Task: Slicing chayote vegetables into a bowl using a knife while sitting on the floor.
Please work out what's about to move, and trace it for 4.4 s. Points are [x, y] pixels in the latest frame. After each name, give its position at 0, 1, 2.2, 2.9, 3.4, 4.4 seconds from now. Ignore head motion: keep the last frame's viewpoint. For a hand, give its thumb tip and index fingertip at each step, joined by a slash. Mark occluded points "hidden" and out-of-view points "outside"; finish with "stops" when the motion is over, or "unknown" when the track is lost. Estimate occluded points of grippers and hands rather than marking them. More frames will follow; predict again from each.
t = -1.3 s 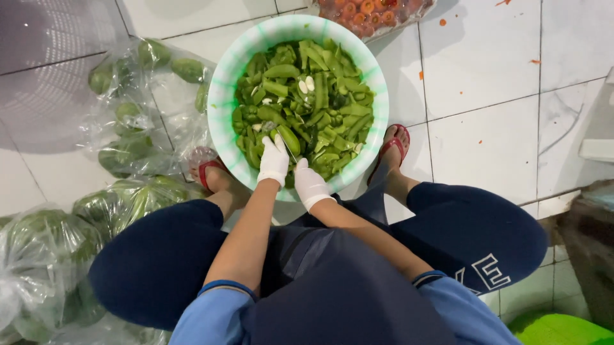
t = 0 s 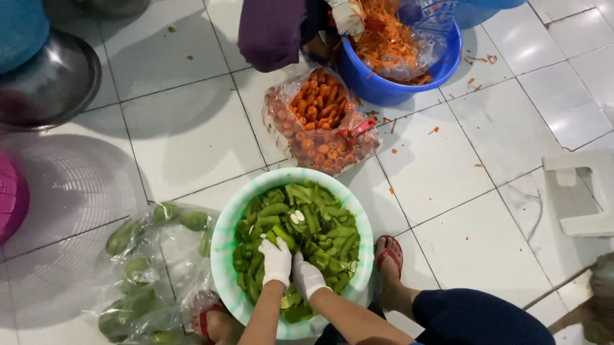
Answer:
knife with pink handle: hidden [293, 254] [328, 265] [339, 262] [351, 272] [331, 293]
green chayote half: [279, 239] [263, 257] [313, 317] [296, 282] [313, 286] [278, 270]
left hand: [277, 239]/[262, 240] [261, 254]/[253, 248] [304, 306]/[314, 285] [279, 283]/[274, 254] [305, 276]/[314, 253] [261, 260]/[266, 244]
right hand: [311, 287]/[300, 270] [297, 259]/[301, 250] [322, 300]/[331, 280] [352, 290]/[342, 262] [352, 294]/[339, 248] [356, 311]/[338, 289]

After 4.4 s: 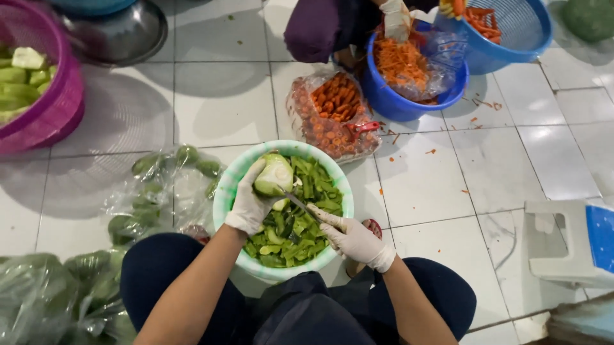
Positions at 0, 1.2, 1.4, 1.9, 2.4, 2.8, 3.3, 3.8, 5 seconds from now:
knife with pink handle: [307, 209] [294, 207] [286, 206] [284, 205] [295, 213] [313, 210] [321, 194] [313, 188] [311, 205]
green chayote half: [273, 176] [272, 179] [268, 181] [269, 185] [269, 189] [272, 201] [297, 208] [293, 217] [144, 175]
left hand: [265, 157]/[269, 160] [270, 173]/[273, 154] [266, 177]/[267, 160] [263, 176]/[261, 164] [265, 181]/[264, 167] [270, 191]/[268, 176] [270, 184]/[269, 167] [291, 201]/[300, 186] [154, 178]/[141, 159]
right hand: [322, 224]/[313, 210] [304, 230]/[296, 204] [298, 231]/[292, 206] [291, 230]/[289, 208] [297, 225]/[294, 208] [298, 213]/[316, 199] [303, 209]/[310, 195] [296, 214]/[304, 188] [299, 220]/[317, 211]

